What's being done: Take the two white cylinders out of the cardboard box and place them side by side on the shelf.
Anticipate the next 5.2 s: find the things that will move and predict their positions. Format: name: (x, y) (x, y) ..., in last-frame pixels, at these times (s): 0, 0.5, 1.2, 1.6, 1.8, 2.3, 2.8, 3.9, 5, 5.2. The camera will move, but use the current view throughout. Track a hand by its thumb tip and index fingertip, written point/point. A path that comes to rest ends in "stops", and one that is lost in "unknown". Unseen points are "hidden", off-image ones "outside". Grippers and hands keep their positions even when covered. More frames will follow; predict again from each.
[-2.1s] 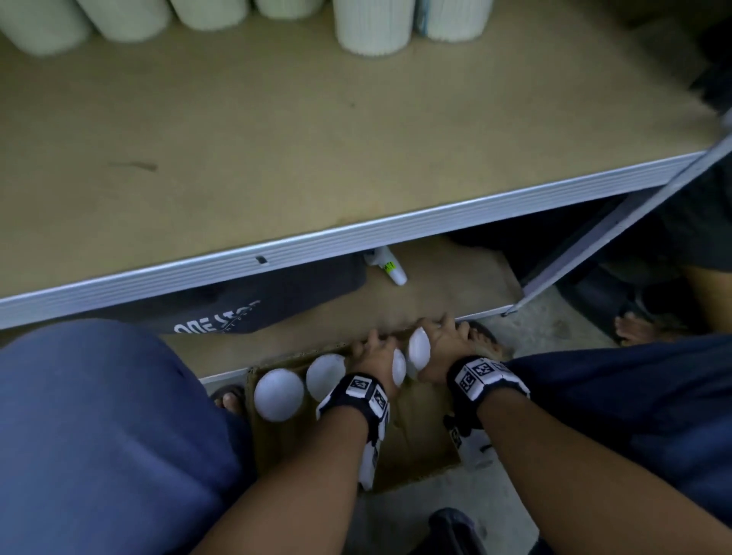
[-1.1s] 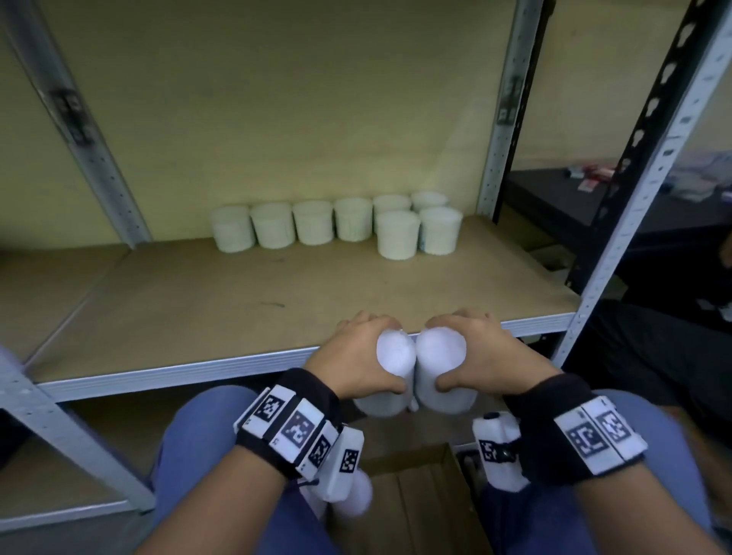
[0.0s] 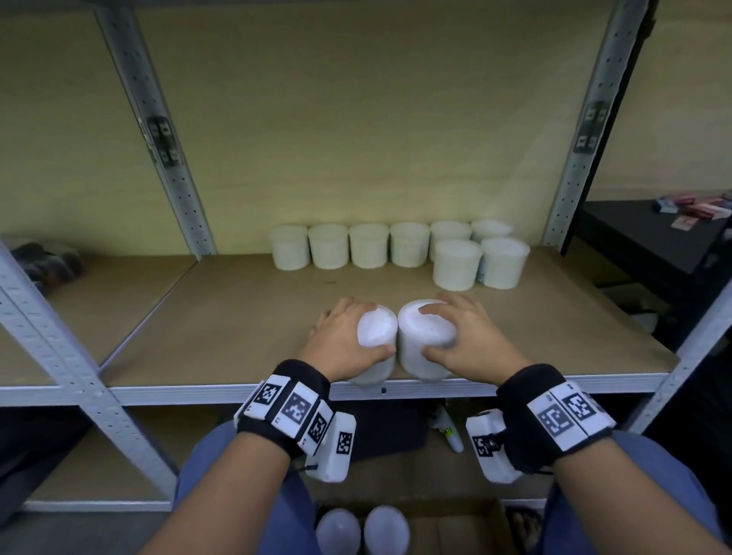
white cylindrical tub: (374, 344) (374, 341) (371, 295) (374, 272) (376, 268) (369, 265) stops
white cylindrical tub: (426, 340) (425, 339) (409, 293) (405, 270) (407, 265) stops
white cylindrical tub: (339, 533) (339, 533) (339, 533) (339, 533) (339, 533) (339, 533) (339, 533) (350, 532) (336, 500) (326, 484)
white cylindrical tub: (387, 531) (387, 531) (387, 531) (387, 531) (387, 531) (387, 531) (387, 531) (382, 534) (375, 502) (372, 472)
left hand: (396, 347)/(377, 306) (368, 341)/(378, 327) (364, 290)/(372, 279) (365, 265)/(371, 258) (367, 258)/(374, 251) (378, 290)/(376, 263) (363, 372)/(362, 351) (350, 537)/(349, 507) (342, 527)/(332, 469) (336, 508)/(330, 446)
right hand: (423, 350)/(419, 309) (438, 335)/(424, 327) (417, 287)/(410, 281) (415, 262)/(408, 260) (416, 259)/(411, 255) (416, 281)/(410, 264) (403, 389)/(394, 378) (380, 547)/(380, 502) (368, 529)/(363, 471) (366, 498)/(357, 436)

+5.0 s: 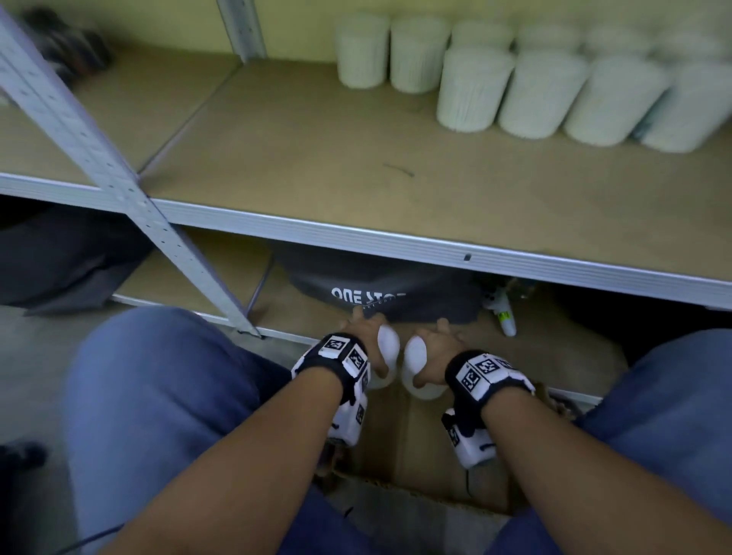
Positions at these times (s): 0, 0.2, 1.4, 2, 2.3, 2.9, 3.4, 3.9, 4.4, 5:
white cylindrical tub: (383, 355) (378, 336) (361, 190) (363, 186) (359, 165) (352, 103) (356, 82) (345, 77) stops
white cylindrical tub: (421, 364) (426, 338) (427, 187) (429, 184) (419, 159) (400, 94) (399, 79) (420, 74) stops
left hand: (387, 379)/(381, 327) (387, 365)/(385, 306) (383, 189)/(356, 145) (346, 178)/(368, 165) (340, 150)/(361, 139) (335, 83)/(353, 78) (344, 66)/(359, 64) (462, 33)/(453, 7) (667, 40)/(646, 16) (657, 80)/(630, 60)
right hand: (412, 387)/(413, 335) (421, 364)/(418, 302) (409, 184)/(425, 143) (457, 176)/(432, 165) (445, 150)/(422, 139) (421, 83)/(403, 78) (419, 67)/(402, 62) (510, 45)/(516, 20) outside (696, 68)/(709, 62)

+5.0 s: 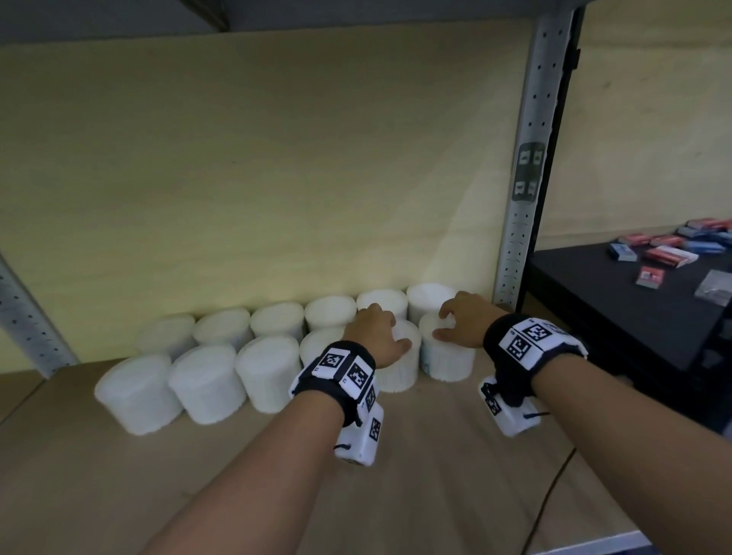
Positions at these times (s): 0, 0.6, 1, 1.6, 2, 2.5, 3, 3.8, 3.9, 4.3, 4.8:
right hand: (431, 328)/(443, 313) (432, 329)/(442, 314) (445, 335)/(435, 315) (427, 331)/(442, 314) (438, 337)/(430, 317) (429, 332)/(443, 314) (446, 342)/(431, 315) (432, 333)/(442, 309) (433, 333)/(442, 308) (435, 337)/(441, 309) (437, 339)/(439, 310)

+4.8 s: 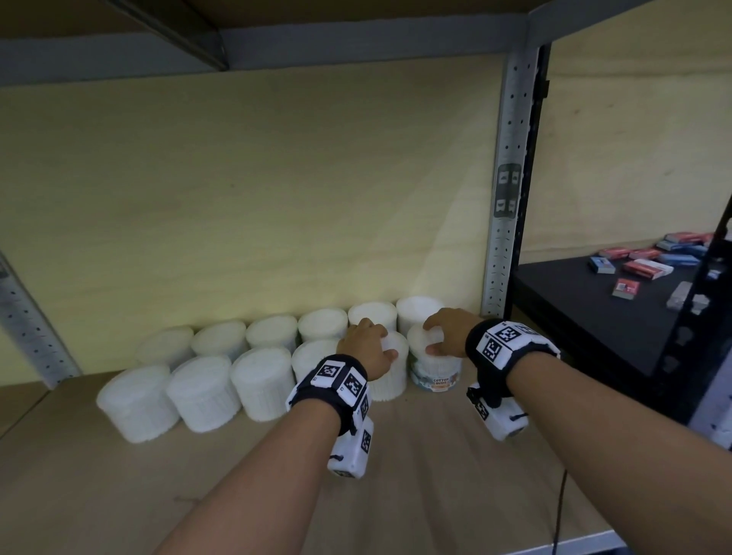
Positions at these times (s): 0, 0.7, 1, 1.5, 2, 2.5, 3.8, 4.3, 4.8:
white cylindrical tub: (387, 367) (385, 368) (387, 368) (384, 367) (387, 369) (383, 368) (391, 386) (419, 451) (430, 478)
white cylindrical tub: (435, 358) (434, 359) (435, 358) (435, 358) (435, 359) (436, 358) (447, 381) (492, 447) (508, 473)
left hand: (395, 349)/(383, 330) (382, 352)/(392, 328) (398, 342)/(383, 328) (393, 354)/(391, 331) (401, 347)/(380, 331) (385, 351)/(393, 330) (407, 371)/(391, 348) (441, 435)/(419, 399) (457, 463)/(431, 425)
right hand: (423, 349)/(426, 322) (424, 346)/(426, 319) (425, 346)/(427, 320) (425, 346)/(427, 320) (425, 344)/(427, 320) (424, 345)/(426, 321) (439, 370)/(433, 339) (485, 436)/(472, 394) (503, 466)/(484, 418)

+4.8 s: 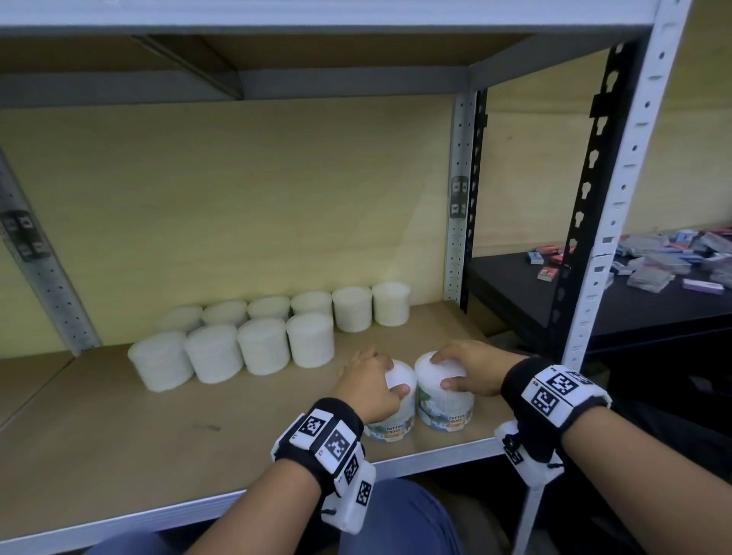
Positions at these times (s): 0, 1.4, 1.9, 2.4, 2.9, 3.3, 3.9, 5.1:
white cylindrical tub: (390, 402) (345, 389) stops
white cylindrical tub: (444, 391) hidden hidden (421, 419) (421, 419) hidden hidden hidden
left hand: (406, 382)/(391, 362) (270, 330)/(264, 315) stops
right hand: (439, 384)/(430, 358) (291, 330)/(305, 310) (297, 332)/(305, 312) (301, 322)/(300, 308) (303, 329)/(307, 311) (305, 321)/(304, 309) (312, 325)/(299, 314) (295, 325)/(308, 313)

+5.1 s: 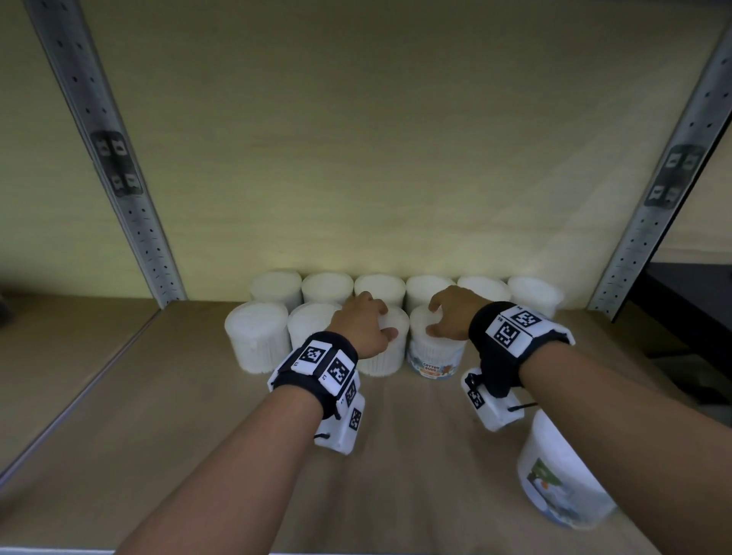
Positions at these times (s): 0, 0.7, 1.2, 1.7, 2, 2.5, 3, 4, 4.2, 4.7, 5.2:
white cylindrical tub: (383, 343) (384, 342) (383, 342) (387, 343) (385, 343) (388, 344) (384, 343) (384, 343) (384, 346) (383, 395) (396, 466)
white cylindrical tub: (436, 343) (437, 343) (437, 344) (438, 344) (438, 344) (437, 344) (436, 343) (438, 344) (438, 347) (447, 396) (481, 477)
left hand: (395, 329)/(384, 308) (396, 330)/(388, 308) (376, 325)/(396, 307) (401, 327)/(386, 307) (378, 328)/(398, 307) (401, 321)/(377, 303) (383, 323)/(395, 300) (394, 328)/(389, 306) (395, 332)/(389, 308) (398, 378)/(392, 348) (417, 452)/(408, 409)
right hand: (424, 324)/(435, 308) (436, 331)/(427, 305) (435, 331)/(427, 306) (434, 330)/(427, 306) (435, 330)/(427, 306) (434, 330)/(427, 305) (434, 329)/(427, 305) (432, 330)/(425, 303) (435, 335)/(426, 308) (442, 384)/(433, 347) (478, 463)/(458, 410)

